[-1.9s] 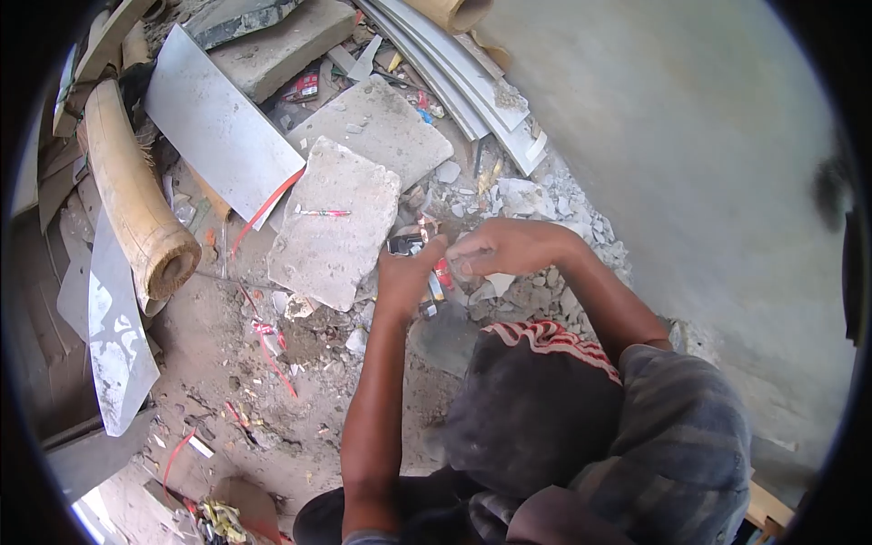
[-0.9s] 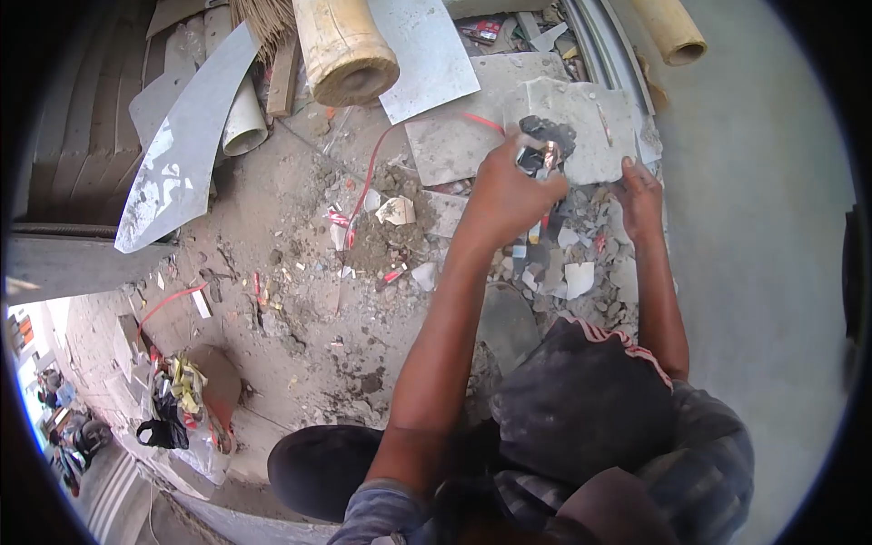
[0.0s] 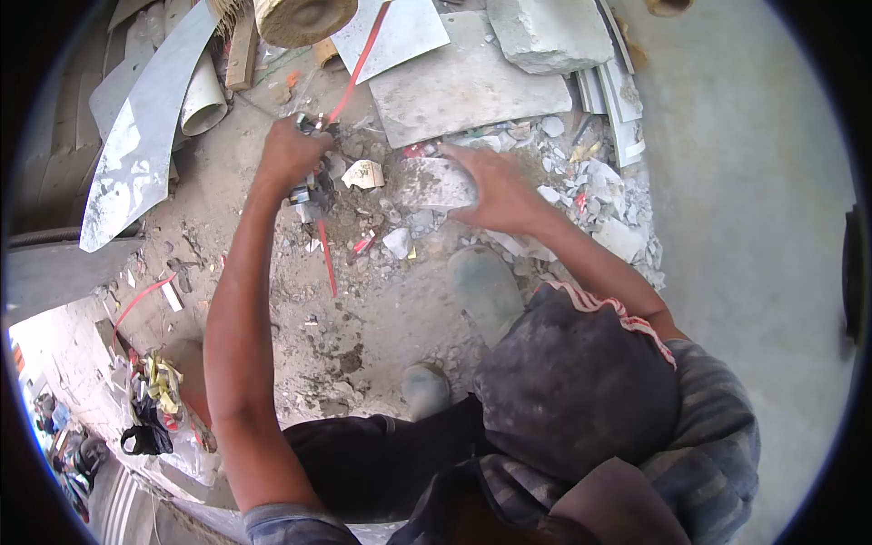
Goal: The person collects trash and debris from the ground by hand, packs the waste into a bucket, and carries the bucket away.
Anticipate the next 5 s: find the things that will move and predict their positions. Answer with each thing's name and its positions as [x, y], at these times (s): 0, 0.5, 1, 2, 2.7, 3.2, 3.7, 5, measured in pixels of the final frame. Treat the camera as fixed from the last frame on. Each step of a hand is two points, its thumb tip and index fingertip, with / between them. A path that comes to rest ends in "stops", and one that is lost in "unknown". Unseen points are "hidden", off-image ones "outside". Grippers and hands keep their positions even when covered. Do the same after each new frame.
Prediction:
bunch of small wrappers: [311, 157] [318, 181] [327, 208] [319, 190] [358, 244] [289, 248] hidden [91, 295]
long red plastic strap: [327, 129] [400, 229] [384, 205] [345, 226] [372, 299] [251, 434] hidden [72, 287]
crushed white paper cup: [364, 174] [378, 174] [340, 186] [330, 214] [373, 250] [297, 397] hidden [123, 290]
small white slab piece: [436, 184] [643, 61] stops
brown cardboard scrap: hidden [492, 197] [492, 197] hidden [432, 174] [507, 127] hidden [548, 200]
thin dark wire: [256, 106] [256, 106] [256, 106] [256, 106] [278, 126] [282, 141] hidden hidden
left hand: [326, 139]/[318, 140] [361, 198]/[366, 188] [336, 209]/[335, 180] [338, 188]/[346, 181] [362, 238]/[382, 199] [235, 363]/[221, 297] unknown
right hand: [453, 212]/[442, 150] [537, 259]/[543, 206] [523, 224]/[502, 193] [429, 193]/[423, 190] [450, 188]/[441, 163] [502, 162]/[495, 135] unknown

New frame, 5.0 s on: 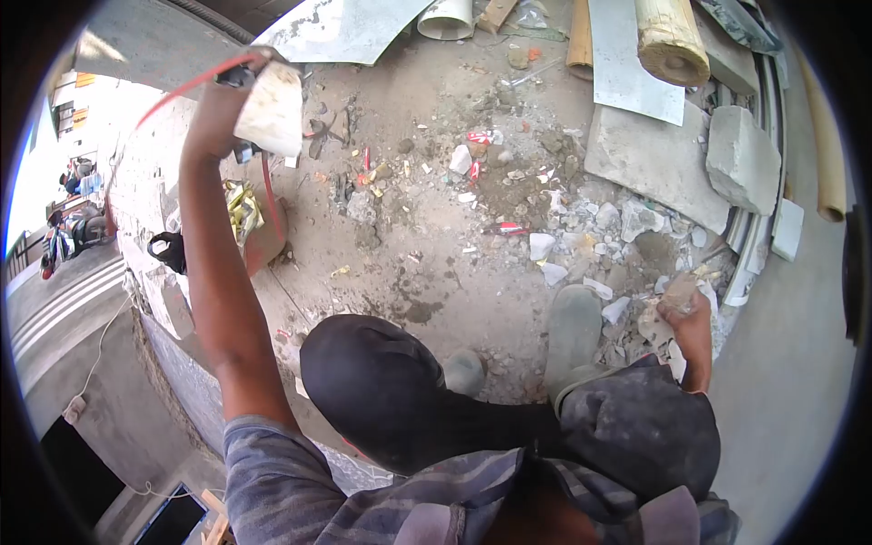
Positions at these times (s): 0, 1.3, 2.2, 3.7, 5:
bunch of small wrappers: [238, 89] [320, 164] [333, 334] [50, 370] hidden
long red plastic strap: [232, 64] [281, 146] [301, 390] [54, 383] [209, 223]
crushed white paper cup: [272, 109] [340, 150] [343, 416] [50, 408] hidden
brown cardboard scrap: [680, 293] [549, 182] [295, 295] hidden hidden
left hand: [281, 80]/[277, 77] [329, 130]/[326, 130] [335, 326]/[350, 286] [173, 289]/[185, 300] [142, 259]/[156, 264]
right hand: [661, 306]/[665, 288] [563, 222]/[558, 186] [358, 363]/[383, 284] unknown

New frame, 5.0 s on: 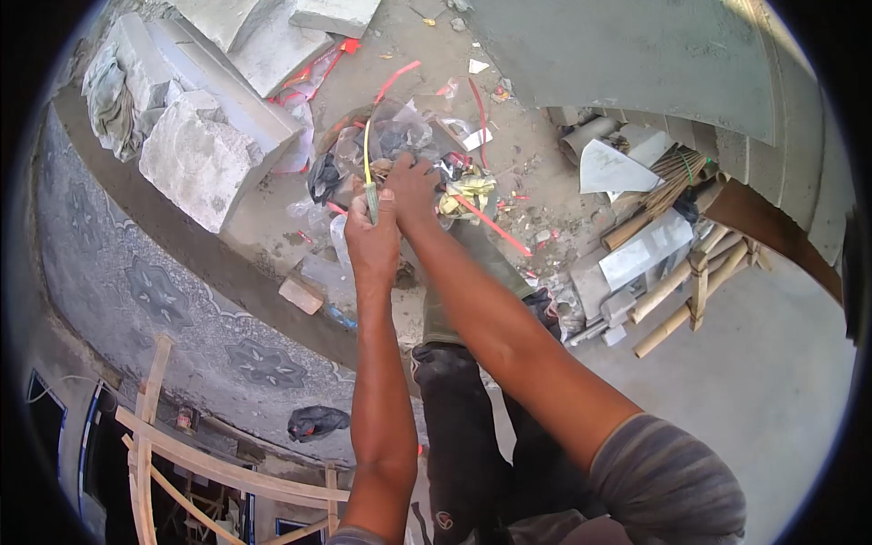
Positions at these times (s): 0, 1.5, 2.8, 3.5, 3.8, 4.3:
long red plastic strap: [480, 218] [362, 141] [362, 141] hidden hidden hidden
clear plastic bottle: [342, 243] [342, 243] [441, 289] [372, 186] [372, 186] [416, 190]
clear flat plastic tray: [324, 275] [317, 265] [431, 234] [360, 175] [360, 164] [379, 153]
left hand: [387, 190]/[389, 201] [335, 257]/[327, 264] [434, 287]/[402, 250] [388, 189]/[364, 182] [403, 185]/[384, 183] [391, 198]/[378, 190]
right hand: [387, 183]/[405, 164] [458, 316]/[458, 299] [439, 302]/[454, 236] [400, 207]/[387, 171] [401, 188]/[381, 154] [514, 247]/[524, 193]

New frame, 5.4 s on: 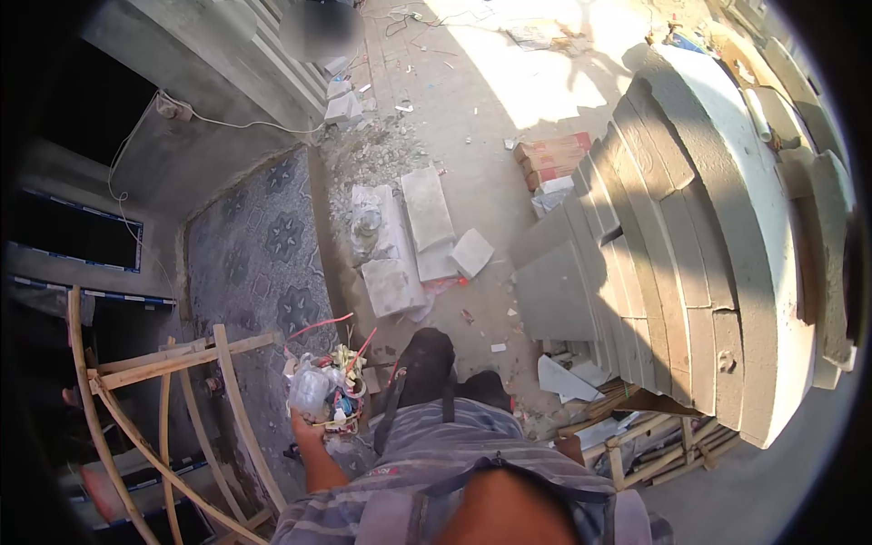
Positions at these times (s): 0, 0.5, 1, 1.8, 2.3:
long red plastic strap: [324, 323] [348, 314] [368, 192] [460, 55] outside
bucket of trash with wire handle: [330, 388] [339, 361] [356, 247] [415, 63] [468, 9]
clear plastic bottle: [309, 390] [325, 361] [345, 226] [420, 37] outside
left hand: [290, 403]/[301, 412] [321, 375]/[317, 384] [361, 237]/[346, 233] [411, 35]/[410, 40] outside
right hand: [553, 440]/[556, 433] [551, 350]/[554, 345] [519, 204]/[517, 204] [572, 119]/[574, 122] [588, 85]/[585, 85]

